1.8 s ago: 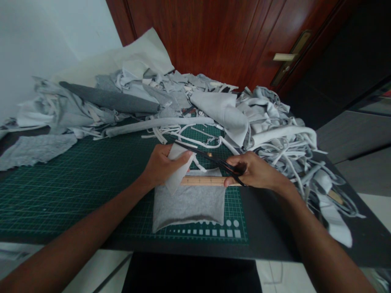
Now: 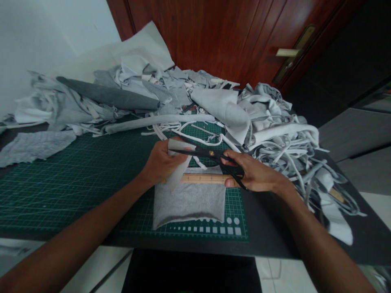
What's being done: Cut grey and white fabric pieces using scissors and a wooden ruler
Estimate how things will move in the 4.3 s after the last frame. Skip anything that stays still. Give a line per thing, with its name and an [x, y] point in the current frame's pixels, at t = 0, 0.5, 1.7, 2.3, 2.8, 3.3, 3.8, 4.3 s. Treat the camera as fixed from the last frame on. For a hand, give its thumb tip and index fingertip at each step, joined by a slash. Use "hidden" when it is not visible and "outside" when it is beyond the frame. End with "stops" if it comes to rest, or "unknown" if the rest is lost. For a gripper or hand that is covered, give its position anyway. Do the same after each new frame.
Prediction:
right hand: [221, 184]/[224, 168] [220, 186]/[228, 172] [224, 184]/[238, 172] [224, 182]/[241, 172] [225, 181]/[243, 172] stops

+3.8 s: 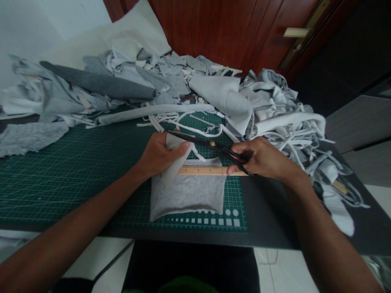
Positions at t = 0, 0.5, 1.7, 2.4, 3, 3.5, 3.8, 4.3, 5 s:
left hand: [187, 144]/[180, 150] [187, 142]/[179, 149] [183, 143]/[185, 145] [184, 144]/[184, 145] [184, 145]/[181, 147] [185, 144]/[180, 148] [185, 145]/[179, 150] [187, 143]/[179, 148] [188, 139]/[186, 141]
right hand: [225, 172]/[247, 164] [224, 169]/[245, 165] [217, 177]/[233, 163] [220, 176]/[238, 164] [221, 174]/[240, 164] [222, 171]/[243, 164] [223, 171]/[244, 164] [223, 169]/[244, 165] [219, 174]/[231, 159]

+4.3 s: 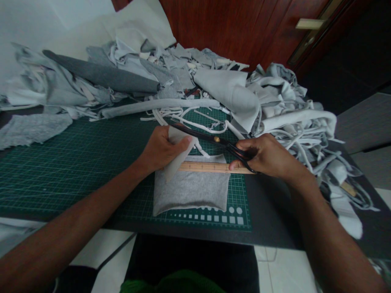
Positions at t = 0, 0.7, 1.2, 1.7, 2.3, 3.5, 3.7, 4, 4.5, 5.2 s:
black tailor's scissors: [217, 139] [218, 140] [217, 139] [218, 138] [218, 138] [218, 137] [218, 137] [218, 137] [218, 137] [223, 129]
left hand: [192, 138]/[183, 143] [193, 133]/[190, 136] [192, 136]/[192, 135] [193, 137]/[191, 137] [195, 137]/[188, 141] stops
right hand: [227, 165]/[250, 162] [224, 171]/[236, 156] [224, 169]/[237, 156] [226, 167]/[242, 157] [227, 164]/[243, 157] [226, 164]/[245, 159] [226, 164]/[245, 159] [228, 162]/[245, 159] [229, 160]/[246, 159] [226, 162]/[242, 155]

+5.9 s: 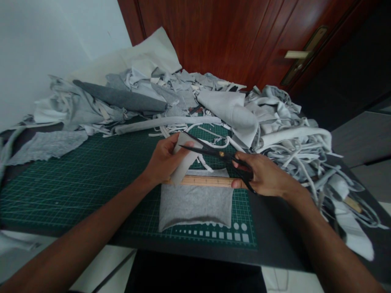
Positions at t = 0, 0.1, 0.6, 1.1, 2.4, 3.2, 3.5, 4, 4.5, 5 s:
black tailor's scissors: [222, 154] [222, 154] [221, 155] [221, 155] [222, 153] [225, 149] [226, 145] [215, 152] [223, 143] [219, 150]
small white fabric piece: [185, 157] [185, 158] [187, 158] [187, 158] [187, 160] [185, 157] [180, 149] [181, 144] [176, 135] [181, 119]
left hand: [197, 145]/[192, 147] [198, 146]/[192, 149] [197, 146]/[195, 148] [196, 148]/[194, 149] [197, 148]/[196, 146] [194, 140]/[189, 146] [184, 132]/[181, 137] [184, 131]/[182, 140] [194, 132]/[190, 136] [204, 126]/[193, 123]
right hand: [229, 184]/[239, 172] [228, 184]/[239, 171] [227, 184]/[242, 174] [228, 186]/[247, 176] [230, 182]/[248, 178] [230, 177]/[247, 173] [225, 175]/[239, 167] [211, 186]/[219, 176] [227, 178]/[210, 169] [228, 179]/[205, 166]

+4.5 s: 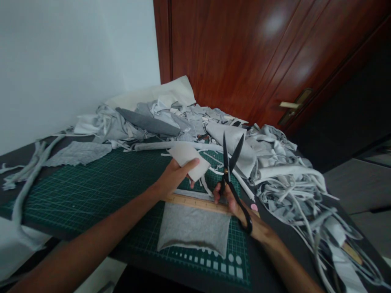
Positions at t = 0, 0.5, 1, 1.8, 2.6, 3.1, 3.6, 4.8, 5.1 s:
black tailor's scissors: [226, 172] [222, 177] [219, 180] [217, 180] [215, 180] stops
small white fabric piece: [189, 160] [196, 149] [192, 150] [193, 153] [191, 152] [187, 151] [186, 149] [185, 148] [193, 156]
left hand: [204, 160]/[199, 162] [212, 157]/[204, 153] [209, 156]/[202, 152] [207, 158]/[200, 155] [206, 158]/[202, 151] [203, 158]/[198, 151] [205, 155]/[194, 150] [206, 152]/[195, 149] [210, 163]/[203, 156]
right hand: [227, 203]/[213, 193] [228, 203]/[209, 190] [222, 209]/[208, 191] [223, 212]/[211, 195] [225, 214]/[215, 207] [225, 217]/[223, 216] [222, 217]/[225, 216] [220, 217]/[229, 219] [225, 217]/[228, 218]

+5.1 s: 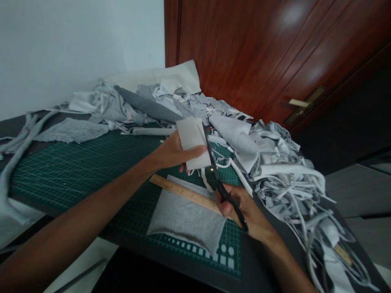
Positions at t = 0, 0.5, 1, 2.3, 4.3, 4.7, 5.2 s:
black tailor's scissors: [214, 168] [217, 171] [217, 169] [214, 166] hidden [229, 161] [219, 167]
small white fabric piece: [194, 143] [200, 151] [200, 151] [195, 146] [202, 152] [203, 150] [195, 126]
left hand: [211, 151]/[204, 144] [214, 159]/[207, 157] [213, 159]/[207, 157] [208, 148]/[205, 146] [208, 147]/[207, 151] [217, 151]/[209, 155] [208, 138]/[199, 134]
right hand: [224, 207]/[225, 210] [222, 203]/[220, 207] [222, 202]/[221, 207] [217, 202]/[225, 211] unknown

